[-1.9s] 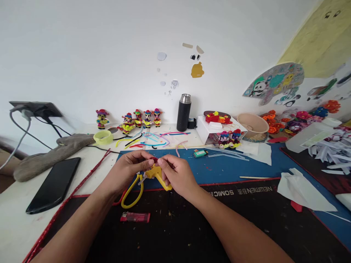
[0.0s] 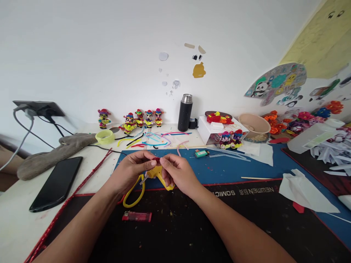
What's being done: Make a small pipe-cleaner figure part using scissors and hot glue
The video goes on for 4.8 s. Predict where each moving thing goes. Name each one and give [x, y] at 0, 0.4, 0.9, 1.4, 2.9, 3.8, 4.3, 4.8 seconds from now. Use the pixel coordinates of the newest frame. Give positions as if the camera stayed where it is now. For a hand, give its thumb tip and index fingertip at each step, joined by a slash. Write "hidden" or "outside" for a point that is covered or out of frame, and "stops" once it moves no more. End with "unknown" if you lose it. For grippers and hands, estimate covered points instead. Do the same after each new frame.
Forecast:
left hand: [158, 161]/[155, 161] [161, 160]/[159, 162] [163, 160]/[160, 162] [162, 160]/[160, 163] [159, 159]/[160, 159] [150, 152]/[148, 155] [152, 151]/[152, 155] [158, 162]/[157, 162]

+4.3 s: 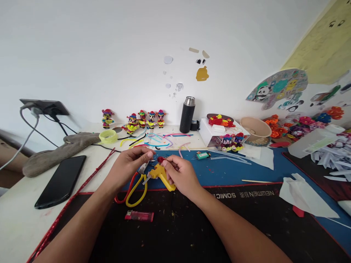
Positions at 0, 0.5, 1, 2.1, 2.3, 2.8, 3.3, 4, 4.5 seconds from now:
left hand: [156, 152]/[155, 156] [162, 163]/[160, 163] [163, 162]/[160, 164] [161, 160]/[161, 158] [162, 160]/[161, 161] [162, 160]/[160, 164] [165, 162]/[163, 164] stops

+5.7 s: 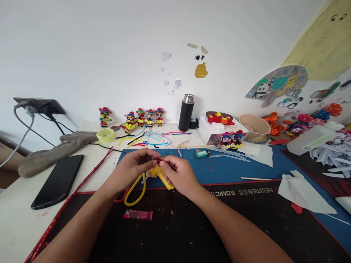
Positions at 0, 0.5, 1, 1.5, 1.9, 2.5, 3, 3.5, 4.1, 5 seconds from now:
left hand: [160, 161]/[159, 158] [161, 162]/[160, 159] [162, 162]/[161, 159] [162, 161]/[162, 156] [163, 161]/[162, 157] [162, 159]/[158, 166] stops

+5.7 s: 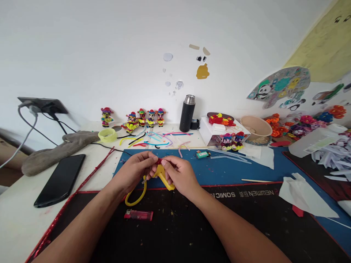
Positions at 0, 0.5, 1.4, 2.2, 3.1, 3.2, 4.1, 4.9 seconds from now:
left hand: [161, 158]/[156, 164] [162, 158]/[156, 163] [163, 158]/[159, 163] [162, 157]/[161, 161] [148, 155]/[136, 154] [147, 154]/[136, 153] [145, 149]/[140, 149] [150, 148]/[152, 143]

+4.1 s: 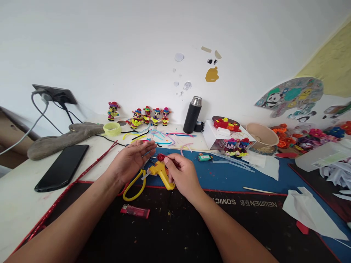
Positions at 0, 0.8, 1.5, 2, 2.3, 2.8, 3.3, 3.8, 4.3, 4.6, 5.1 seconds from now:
left hand: [148, 145]/[143, 144] [153, 144]/[155, 140] [163, 162]/[161, 159] [163, 161]/[160, 160] [164, 160]/[160, 160] [165, 159]/[160, 159] [166, 157]/[163, 161] [165, 162]/[160, 166] [167, 158]/[160, 162] [162, 150]/[157, 160] [161, 152]/[157, 162]

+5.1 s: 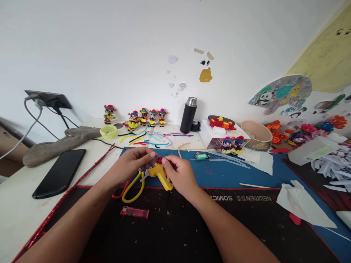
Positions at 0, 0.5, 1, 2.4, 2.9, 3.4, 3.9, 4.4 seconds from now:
left hand: [158, 153]/[154, 163] [163, 160]/[159, 164] [159, 156]/[155, 161] [152, 147]/[147, 151] [163, 157]/[157, 161] [159, 153]/[154, 158] [166, 158]/[159, 164] [162, 157]/[157, 161]

